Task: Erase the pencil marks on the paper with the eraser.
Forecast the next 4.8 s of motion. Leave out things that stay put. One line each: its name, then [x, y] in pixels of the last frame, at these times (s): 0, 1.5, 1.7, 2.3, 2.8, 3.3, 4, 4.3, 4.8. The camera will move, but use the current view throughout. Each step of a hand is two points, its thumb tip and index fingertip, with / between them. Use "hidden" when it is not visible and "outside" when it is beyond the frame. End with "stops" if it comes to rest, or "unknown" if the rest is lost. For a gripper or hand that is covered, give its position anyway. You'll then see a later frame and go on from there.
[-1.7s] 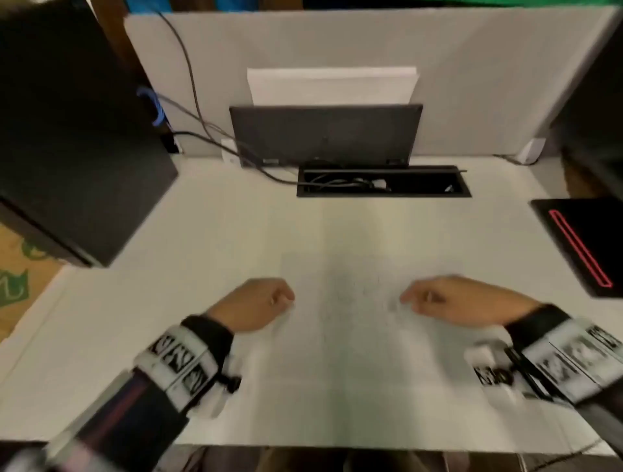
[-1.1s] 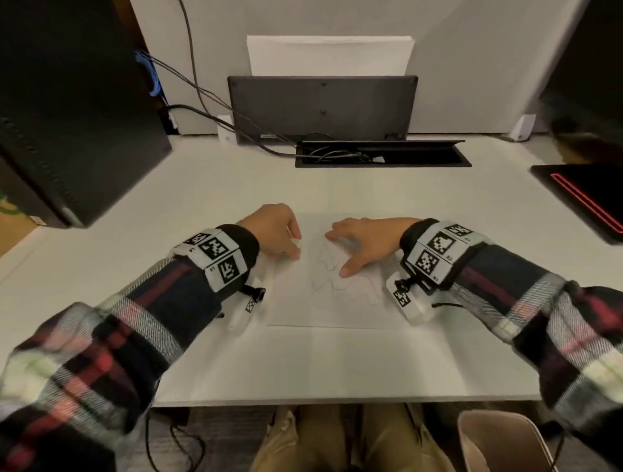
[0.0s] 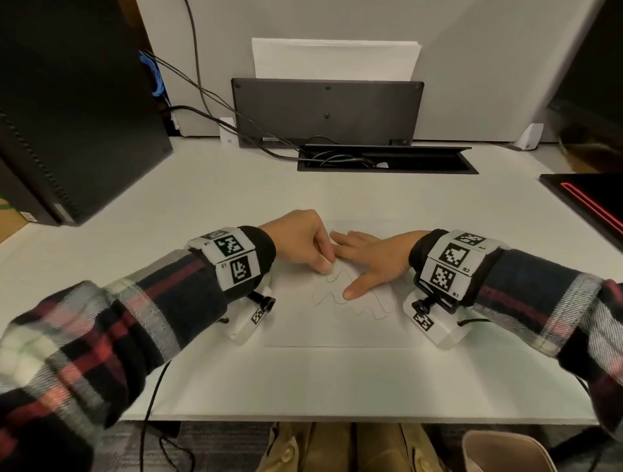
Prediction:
white paper sheet with pencil squiggles: [349, 280] [367, 278] [362, 283] stops
small white eraser: [329, 267] [314, 268] [315, 253] [328, 268] [336, 277] [337, 278] [323, 254] [320, 252] [325, 257]
left hand: [329, 263]/[332, 259] [321, 263]/[325, 259] [321, 257]/[323, 250] [331, 268]/[332, 262] [337, 276]/[339, 270] [338, 278]/[340, 272] [329, 259]/[330, 254] [328, 259]/[322, 253] [334, 268]/[332, 258]
right hand: [342, 299]/[320, 242] [344, 301]/[321, 241] [343, 300]/[322, 242] [330, 300]/[313, 243] [329, 298]/[313, 251] [332, 299]/[317, 247] [335, 296]/[317, 241] [343, 297]/[326, 242] [342, 299]/[322, 243]

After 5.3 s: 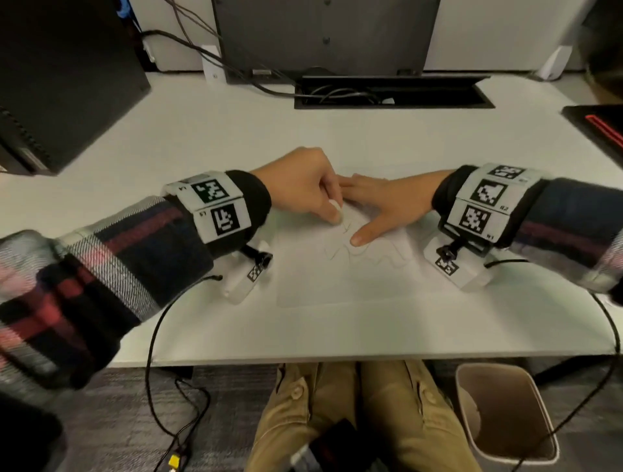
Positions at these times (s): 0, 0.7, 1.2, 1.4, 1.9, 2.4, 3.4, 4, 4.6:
small white eraser: [335, 207] [340, 209] [346, 214] [343, 210] [343, 236] [318, 180] [332, 199] [338, 209] [330, 175]
left hand: [345, 217]/[345, 207] [352, 220]/[351, 212] [355, 222]/[354, 215] [351, 220]/[351, 211] [352, 243]/[351, 234] [329, 186]/[326, 178] [339, 204]/[335, 199] [346, 217]/[344, 212] [341, 182]/[337, 176]
right hand: [338, 249]/[319, 191] [354, 256]/[320, 198] [354, 254]/[325, 197] [354, 258]/[324, 195] [358, 257]/[330, 194] [354, 237]/[334, 180] [352, 240]/[333, 180] [347, 248]/[327, 187] [369, 233]/[352, 181]

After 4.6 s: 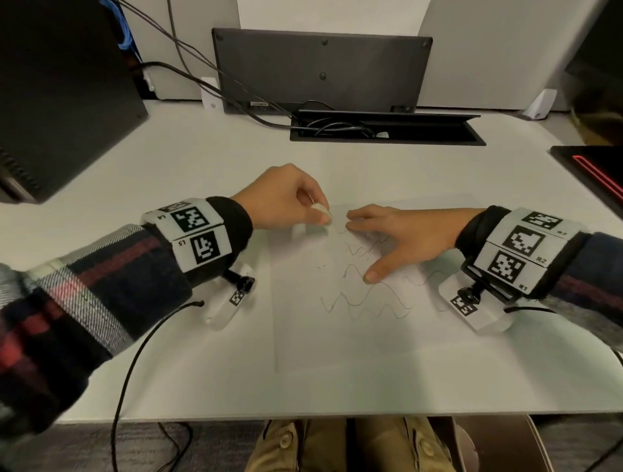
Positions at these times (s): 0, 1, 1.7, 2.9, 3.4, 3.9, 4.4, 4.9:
white paper sheet with pencil squiggles: [380, 273] [380, 273] [380, 273] [380, 273] [380, 273] [390, 275] [394, 273] [397, 257]
small white eraser: [322, 213] [339, 245] [346, 244] [346, 259] [346, 264] [328, 233] [367, 246] [362, 257]
left hand: [333, 221]/[330, 214] [353, 256]/[348, 245] [358, 252]/[352, 245] [355, 266]/[350, 257] [354, 272]/[351, 263] [328, 241]/[329, 228] [338, 293]/[351, 239] [349, 304]/[358, 226]
right hand: [362, 273]/[346, 217] [360, 281]/[344, 218] [360, 284]/[340, 221] [360, 282]/[345, 218] [361, 282]/[346, 218] [368, 253]/[351, 230] [365, 254]/[375, 245] [358, 263]/[359, 256]

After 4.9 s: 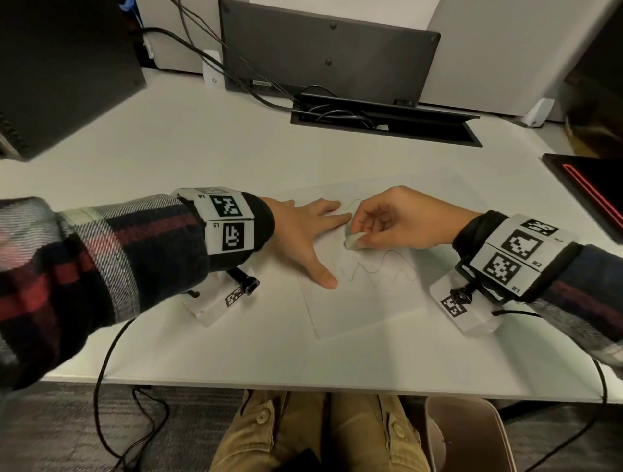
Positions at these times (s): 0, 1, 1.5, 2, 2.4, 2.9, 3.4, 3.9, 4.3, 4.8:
small white eraser: [353, 240] [343, 259] [352, 265] [348, 267] [352, 264] [359, 268] [366, 256] [358, 246] [382, 236] [362, 255]
left hand: [337, 285]/[352, 212] [333, 300]/[350, 221] [345, 293]/[352, 215] [344, 303]/[351, 218] [345, 304]/[351, 215] [344, 303]/[351, 213] [337, 306]/[351, 211] [333, 285]/[349, 208] [331, 291]/[353, 212] [344, 296]/[355, 213]
right hand: [349, 246]/[351, 239] [337, 264]/[333, 259] [347, 272]/[342, 265] [344, 268]/[339, 266] [349, 265]/[345, 265] [351, 270]/[349, 268] [359, 258]/[356, 254] [354, 254]/[351, 247] [377, 244]/[372, 236] [356, 263]/[352, 258]

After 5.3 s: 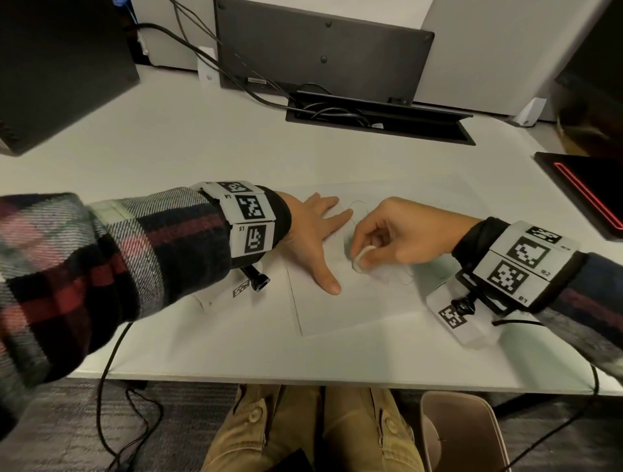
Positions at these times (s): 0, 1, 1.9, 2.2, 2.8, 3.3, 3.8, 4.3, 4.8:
small white eraser: [361, 260] [344, 251] [362, 224] [346, 222] [344, 224] [340, 224] [332, 230] [334, 251] [349, 218]
left hand: [336, 292]/[349, 209] [317, 285]/[338, 204] [335, 261]/[341, 214] [332, 269]/[349, 202] [332, 269]/[348, 204] [328, 275]/[348, 209] [328, 273]/[347, 208] [328, 274]/[347, 208] [313, 265]/[334, 193]
right hand: [354, 264]/[351, 262] [339, 258]/[332, 252] [356, 234]/[353, 225] [341, 227]/[338, 222] [336, 229]/[334, 229] [332, 228]/[329, 227] [325, 235]/[324, 234] [327, 255]/[323, 252] [342, 221]/[339, 216]

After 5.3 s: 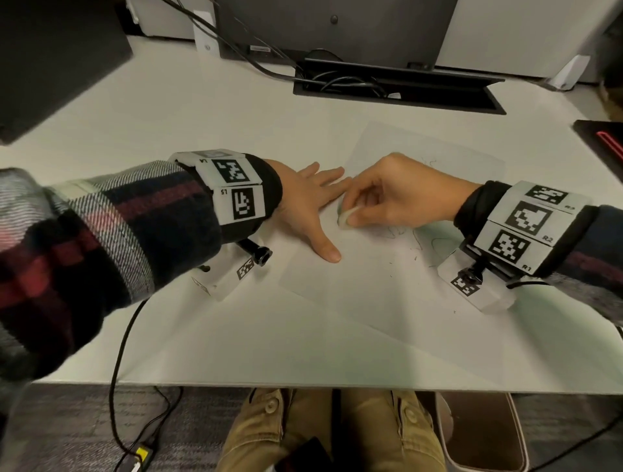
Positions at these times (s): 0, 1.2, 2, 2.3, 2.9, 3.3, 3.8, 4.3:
white paper sheet with pencil squiggles: [397, 242] [397, 242] [397, 242] [397, 242] [396, 255] [396, 238] stops
small white eraser: [348, 217] [369, 200] [352, 234] [360, 253] [390, 229] [379, 217] [378, 222] [377, 217]
left hand: [340, 261]/[353, 180] [341, 263]/[349, 177] [340, 265]/[350, 180] [337, 264]/[349, 178] [331, 265]/[358, 172] [366, 257]/[368, 178] [369, 264]/[373, 181] [370, 265]/[374, 183]
right hand: [343, 221]/[340, 215] [366, 202]/[363, 193] [347, 236]/[344, 231] [356, 257]/[348, 251] [384, 233]/[385, 225] [374, 221]/[374, 213] [375, 225]/[367, 218] [373, 222]/[364, 219]

